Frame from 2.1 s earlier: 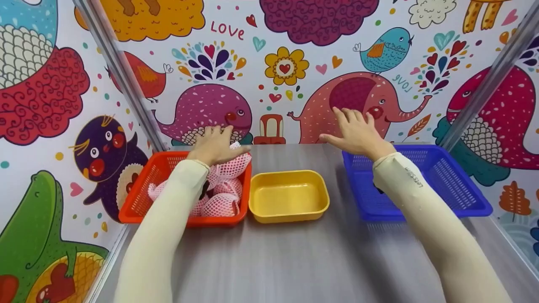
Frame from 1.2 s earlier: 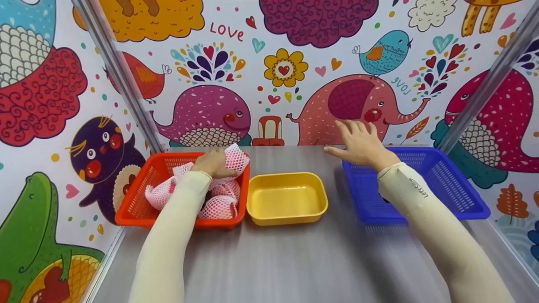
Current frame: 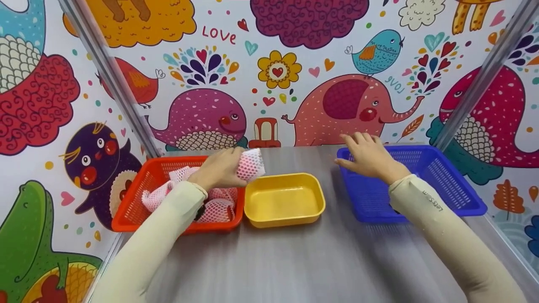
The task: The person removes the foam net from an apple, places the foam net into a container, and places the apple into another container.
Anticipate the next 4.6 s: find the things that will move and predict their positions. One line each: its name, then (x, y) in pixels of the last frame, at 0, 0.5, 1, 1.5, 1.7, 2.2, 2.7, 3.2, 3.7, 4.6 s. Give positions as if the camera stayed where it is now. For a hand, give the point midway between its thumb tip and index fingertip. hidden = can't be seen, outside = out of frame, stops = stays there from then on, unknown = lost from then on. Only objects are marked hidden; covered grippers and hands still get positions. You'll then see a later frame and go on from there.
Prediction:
red apple: (247, 167) (267, 194) (274, 217) (279, 227) (281, 229) (286, 225) (289, 224) (288, 221) (292, 219) (300, 219)
white foam net: (250, 165) (270, 194) (278, 216) (282, 227) (284, 229) (289, 225) (291, 224) (289, 221) (289, 218) (287, 218)
left hand: (246, 172) (267, 200) (275, 221) (278, 232) (281, 234) (287, 230) (291, 228) (288, 225) (283, 226) (271, 226)
right hand: (338, 154) (331, 174) (322, 200) (315, 222) (310, 228) (302, 230) (292, 231) (293, 230) (296, 226) (304, 224)

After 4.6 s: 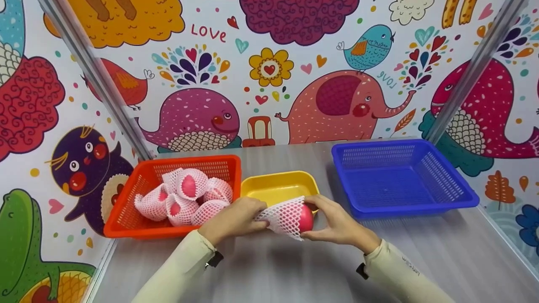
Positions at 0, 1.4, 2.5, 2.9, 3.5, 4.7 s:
red apple: (297, 218) (314, 219) (314, 220) (320, 209) (343, 176) (359, 158)
white foam net: (284, 217) (275, 200) (265, 200) stops
left hand: (268, 226) (259, 210) (257, 209) (257, 211) (256, 212) (256, 215)
right hand: (301, 223) (316, 224) (317, 224) (323, 214) (345, 180) (361, 161)

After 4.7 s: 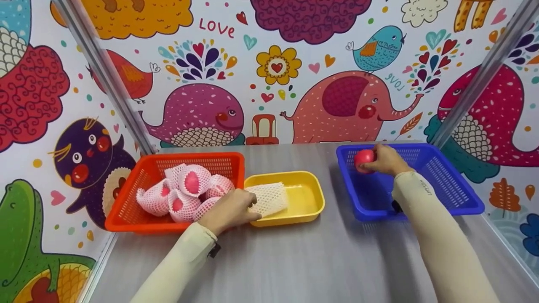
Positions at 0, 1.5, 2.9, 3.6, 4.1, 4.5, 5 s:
red apple: (365, 161) (380, 198) stops
pinkish-red apple: (194, 180) (194, 180) (194, 180) (194, 180) (198, 179) (199, 179) (204, 171)
white foam net: (197, 179) (197, 179) (197, 179) (197, 179) (206, 177) (205, 176) (210, 168)
left hand: (258, 214) (263, 217) (263, 222) (232, 183) (204, 177) (202, 184) (206, 172)
right hand: (366, 163) (357, 175) (351, 205) (349, 210) (350, 213) stops

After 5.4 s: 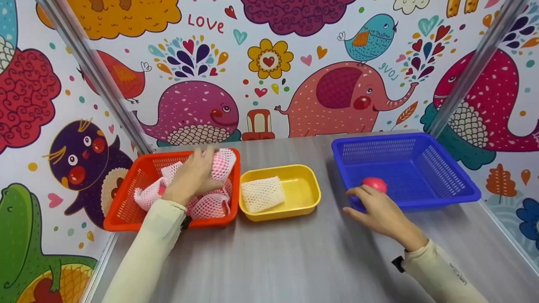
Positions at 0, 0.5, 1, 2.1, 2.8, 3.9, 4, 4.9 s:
pinkish-red apple: (218, 167) (238, 178) (254, 196) (284, 210) (292, 212) (297, 209) (298, 209) (307, 209)
white foam net: (221, 164) (242, 176) (259, 195) (289, 211) (296, 213) (294, 210) stops
left hand: (221, 169) (238, 183) (256, 200) (286, 217) (295, 219) (287, 213) (287, 213) (274, 214)
right hand: (345, 207) (345, 207) (344, 208) (322, 211) (305, 219) (309, 214) (309, 214) (314, 214)

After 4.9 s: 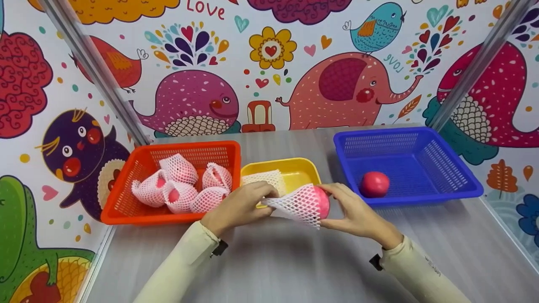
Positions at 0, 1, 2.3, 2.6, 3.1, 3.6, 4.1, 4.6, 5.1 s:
pinkish-red apple: (311, 205) (334, 209) (352, 188) (382, 173) (408, 174) (402, 179) (400, 176) (391, 155) (391, 155)
white foam net: (297, 205) (289, 185) (286, 189) stops
left hand: (276, 208) (271, 190) (259, 207) (257, 206) (255, 207) (252, 207) (254, 206) (260, 211) (263, 215)
right hand: (317, 209) (338, 215) (356, 195) (385, 179) (408, 178) (400, 187) (402, 182) (367, 189) (346, 206)

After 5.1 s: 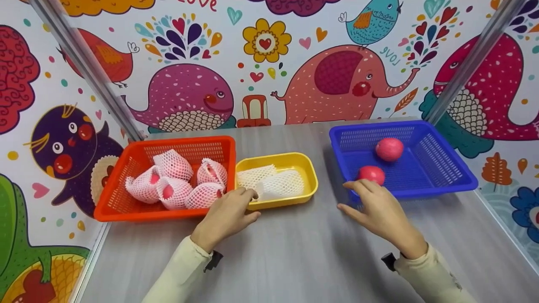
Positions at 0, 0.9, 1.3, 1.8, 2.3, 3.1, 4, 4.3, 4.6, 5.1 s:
apple in white foam net: (203, 196) (203, 196) (203, 196) (211, 192) (211, 192) (213, 191) (208, 182) (221, 187) (245, 199) (274, 230)
left hand: (258, 211) (227, 194) (215, 190) (213, 196) (212, 195) (218, 198) (207, 184) (220, 188) (245, 201) (272, 230)
right hand: (341, 201) (337, 205) (336, 207) (334, 209) (332, 209) (323, 212) (327, 211) (325, 212) (326, 214) (325, 219)

